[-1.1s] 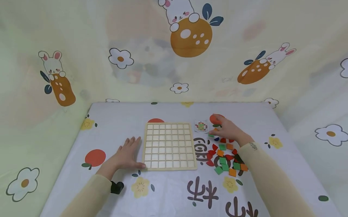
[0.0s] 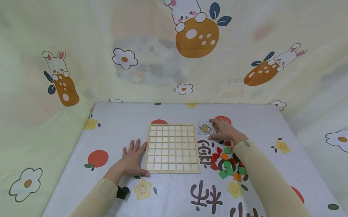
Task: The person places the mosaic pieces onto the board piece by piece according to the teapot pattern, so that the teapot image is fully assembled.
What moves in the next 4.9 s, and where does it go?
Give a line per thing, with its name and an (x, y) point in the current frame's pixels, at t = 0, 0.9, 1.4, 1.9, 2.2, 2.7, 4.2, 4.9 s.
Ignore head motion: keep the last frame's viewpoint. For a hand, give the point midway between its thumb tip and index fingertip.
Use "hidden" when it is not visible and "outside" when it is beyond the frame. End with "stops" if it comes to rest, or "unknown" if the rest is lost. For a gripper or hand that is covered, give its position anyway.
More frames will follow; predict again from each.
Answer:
right hand: (213, 128) (214, 129) (214, 129) (215, 131) (213, 133) (212, 134) (211, 133) (224, 143)

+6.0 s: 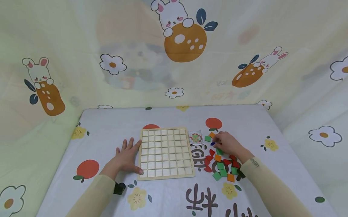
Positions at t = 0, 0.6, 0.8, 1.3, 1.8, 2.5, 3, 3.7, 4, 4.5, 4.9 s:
blue semicircle piece: (213, 143) (212, 140) (210, 136) (197, 128) (177, 127) (166, 132) stops
right hand: (217, 143) (216, 139) (214, 136) (201, 129) (183, 128) (171, 131) (171, 133) (171, 131) (171, 131) (178, 125) (212, 122)

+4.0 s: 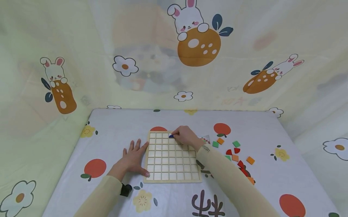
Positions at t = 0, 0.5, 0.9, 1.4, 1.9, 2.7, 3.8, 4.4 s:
red quarter-circle piece: hidden hidden (229, 152) (229, 152) (228, 150) (227, 150) (203, 139) (173, 141)
right hand: (179, 134) (186, 128) (221, 127) (233, 147) (231, 151) (229, 149) (206, 139) (178, 140)

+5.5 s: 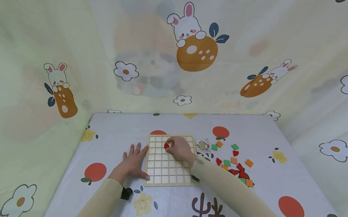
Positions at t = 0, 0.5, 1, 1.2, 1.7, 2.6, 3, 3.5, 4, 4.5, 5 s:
right hand: (172, 145) (175, 147) (174, 146) (175, 145) (178, 142) (220, 141) (220, 144) (222, 144) (224, 144) (226, 145) (223, 142)

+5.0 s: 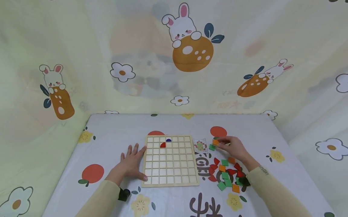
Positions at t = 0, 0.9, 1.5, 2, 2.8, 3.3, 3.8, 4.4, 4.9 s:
orange square piece: (215, 142) (181, 145) (172, 144) (170, 145) stops
right hand: (221, 142) (189, 143) (179, 144) (177, 144) (177, 144) (177, 144) (193, 142) (220, 147) (238, 149)

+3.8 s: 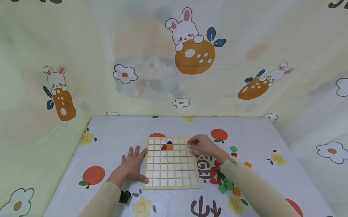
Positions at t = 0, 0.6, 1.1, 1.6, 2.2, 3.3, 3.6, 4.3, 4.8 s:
red quarter-circle piece: (234, 155) (234, 155) (234, 155) (235, 155) (235, 151) (191, 144) (183, 146) (177, 146) (176, 147)
right hand: (194, 144) (221, 149) (239, 152) (238, 155) (237, 151) (196, 143) (188, 145) (182, 146) (182, 145)

